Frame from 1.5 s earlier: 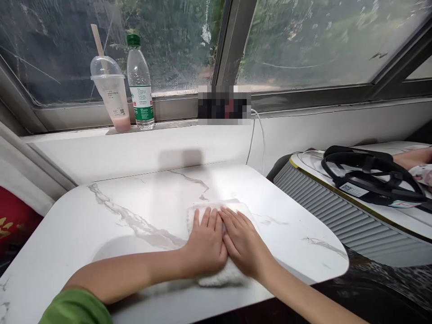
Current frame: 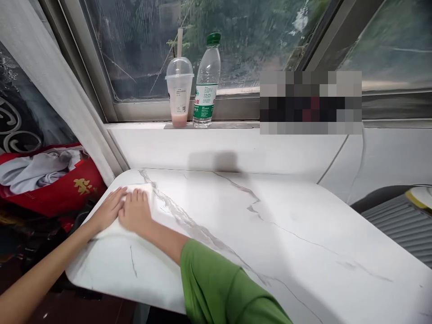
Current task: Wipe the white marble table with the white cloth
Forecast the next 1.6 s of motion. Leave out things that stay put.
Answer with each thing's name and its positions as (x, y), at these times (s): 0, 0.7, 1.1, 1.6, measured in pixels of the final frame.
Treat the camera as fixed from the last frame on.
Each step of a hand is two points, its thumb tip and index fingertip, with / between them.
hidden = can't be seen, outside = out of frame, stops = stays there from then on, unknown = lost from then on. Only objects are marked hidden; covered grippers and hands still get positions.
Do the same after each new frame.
white cloth: (126, 212) (178, 248) (214, 208) (260, 221)
left hand: (123, 200)/(129, 192) (176, 236)/(182, 216) (215, 199)/(215, 188) (270, 212)/(263, 197)
right hand: (121, 207)/(129, 192) (180, 247)/(177, 220) (219, 201)/(212, 189) (273, 216)/(259, 201)

